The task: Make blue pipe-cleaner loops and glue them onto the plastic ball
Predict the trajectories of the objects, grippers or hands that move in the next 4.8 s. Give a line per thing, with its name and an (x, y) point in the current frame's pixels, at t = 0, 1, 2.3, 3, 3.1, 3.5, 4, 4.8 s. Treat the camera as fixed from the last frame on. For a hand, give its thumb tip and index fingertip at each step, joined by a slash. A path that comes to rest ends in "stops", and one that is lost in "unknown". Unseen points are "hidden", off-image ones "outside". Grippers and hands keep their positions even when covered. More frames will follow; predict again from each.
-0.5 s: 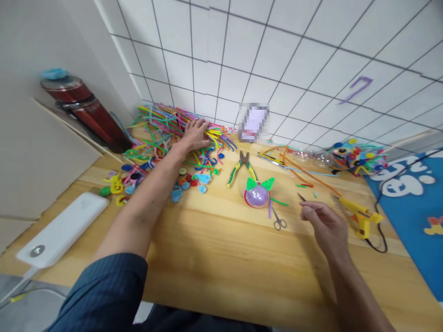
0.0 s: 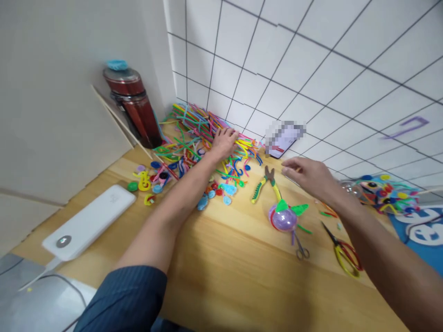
blue pipe cleaner: hidden (252, 149) (297, 162) (305, 206) (301, 209) (328, 256) (335, 311) (320, 258)
left hand: (236, 144)/(239, 133) (237, 139)/(239, 133) (236, 140)/(237, 134) (238, 109)/(240, 104) unknown
right hand: (284, 169)/(281, 168) (257, 156)/(260, 158) (338, 173)/(341, 180) (365, 244)/(365, 249) (360, 248)/(356, 252) (368, 280)/(359, 280) (331, 303)/(331, 283) (327, 259)/(317, 259)

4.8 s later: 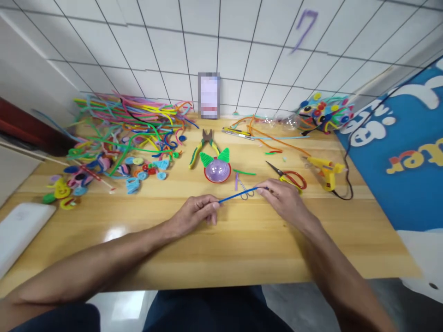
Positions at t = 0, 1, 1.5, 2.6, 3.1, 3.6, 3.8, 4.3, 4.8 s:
blue pipe cleaner: (251, 190) (224, 211) (215, 195) (212, 198) (220, 189) (226, 207) (228, 209) (214, 207) (212, 215)
left hand: (220, 204)/(217, 216) (223, 221)/(216, 217) (212, 209)/(205, 204) (201, 196)/(195, 197) (205, 213)/(196, 215) (208, 231)/(197, 232) (208, 230)/(199, 228) (205, 207)/(201, 204) (205, 209)/(202, 205)
right hand: (257, 188)/(252, 193) (242, 208)/(241, 209) (232, 193)/(232, 199) (213, 206)/(215, 213) (222, 197)/(222, 203) (215, 202)/(214, 197) (214, 199)/(218, 201) (216, 196)/(220, 196) (208, 201)/(216, 203)

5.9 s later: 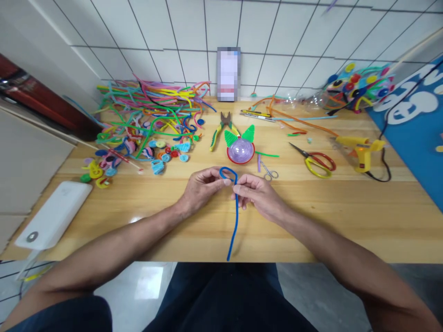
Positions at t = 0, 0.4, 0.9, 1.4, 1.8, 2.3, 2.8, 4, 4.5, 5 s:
blue pipe cleaner: (236, 195) (236, 194) (238, 193) (245, 190) (239, 178) (235, 182) (239, 177) (246, 193) (262, 169) (261, 167)
left hand: (233, 183)/(227, 182) (233, 185)/(226, 185) (235, 188)/(229, 184) (226, 169)/(220, 177) (236, 181)/(223, 188) (234, 182)/(225, 189) (236, 181)/(227, 189) (235, 183)/(232, 174) (227, 175)/(226, 172) (228, 182)/(234, 158)
right hand: (231, 187)/(237, 189) (232, 187)/(237, 190) (233, 183)/(235, 188) (237, 182)/(235, 180) (238, 181)/(232, 174) (238, 184)/(233, 184) (241, 179)/(239, 181) (238, 181)/(241, 186) (258, 154)/(261, 162) (255, 152)/(260, 160)

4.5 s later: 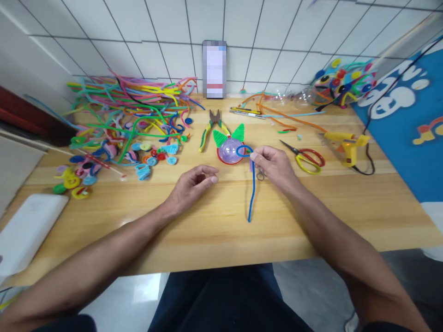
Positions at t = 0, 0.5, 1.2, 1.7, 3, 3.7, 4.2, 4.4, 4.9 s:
blue pipe cleaner: (253, 169) (253, 167) (253, 167) (252, 166) (246, 200) (225, 195) (228, 185) (230, 197) (231, 196)
left hand: (218, 178)/(217, 174) (220, 184)/(225, 159) (222, 188)/(228, 159) (221, 188)/(227, 160) (225, 188)/(220, 190) (225, 200)/(221, 199) (223, 189)/(218, 188) (225, 187)/(220, 186) (226, 184)/(219, 188)
right hand: (249, 154)/(253, 161) (245, 152)/(251, 160) (245, 153)/(250, 160) (243, 153)/(250, 159) (228, 187)/(231, 191) (228, 192)/(228, 196) (226, 187)/(230, 188) (221, 191)/(226, 191) (221, 189)/(227, 183)

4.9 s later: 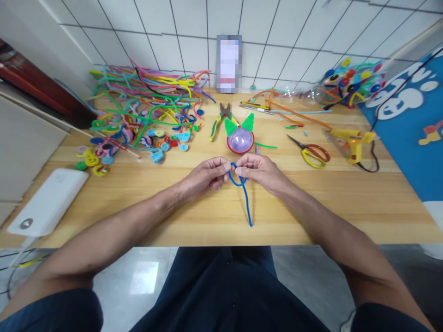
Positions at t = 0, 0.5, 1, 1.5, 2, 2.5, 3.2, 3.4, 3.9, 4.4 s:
blue pipe cleaner: (240, 179) (238, 180) (235, 174) (234, 175) (231, 172) (235, 170) (246, 165) (240, 150) (244, 158) (247, 155)
left hand: (237, 165)/(229, 172) (237, 169)/(235, 166) (229, 159)/(227, 158) (228, 156)/(222, 157) (225, 151)/(218, 158) (231, 167)/(229, 170) (237, 170)/(234, 178) (230, 161)/(229, 168) (232, 172)/(232, 178) (235, 172)/(236, 177)
right hand: (232, 172)/(236, 169) (230, 174)/(236, 172) (233, 172)/(235, 174) (233, 173)/(243, 185) (232, 177)/(240, 184) (237, 172)/(242, 179) (245, 159)/(247, 153) (250, 151)/(251, 145) (234, 164)/(232, 165) (245, 155)/(241, 153)

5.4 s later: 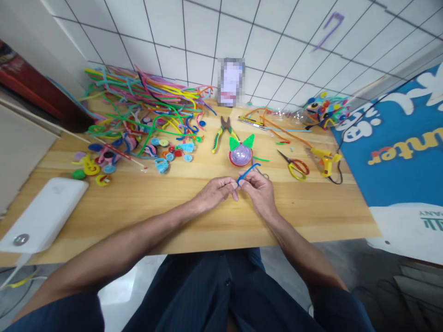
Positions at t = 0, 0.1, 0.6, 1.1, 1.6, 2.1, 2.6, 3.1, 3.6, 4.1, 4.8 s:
blue pipe cleaner: (243, 176) (243, 176) (240, 185) (250, 180) (251, 185) (254, 179) (253, 178) (252, 179) (253, 179) (253, 178) (249, 177)
left hand: (241, 184)/(235, 196) (242, 184)/(236, 194) (246, 181)/(242, 188) (246, 193)/(244, 197) (251, 210)/(240, 215) (242, 194)/(241, 198) (243, 196)/(236, 201) (242, 196)/(234, 201) (243, 197)/(238, 200) (253, 184)/(249, 191) (248, 181)/(246, 188)
right hand: (239, 181)/(239, 178) (239, 180)/(239, 177) (243, 176)/(243, 178) (254, 172)/(253, 176) (253, 177)/(252, 179) (259, 170)/(256, 173) (259, 170)/(258, 176) (257, 172)/(255, 173) (257, 173)/(256, 174) (255, 175)/(252, 177) (249, 176)/(250, 181)

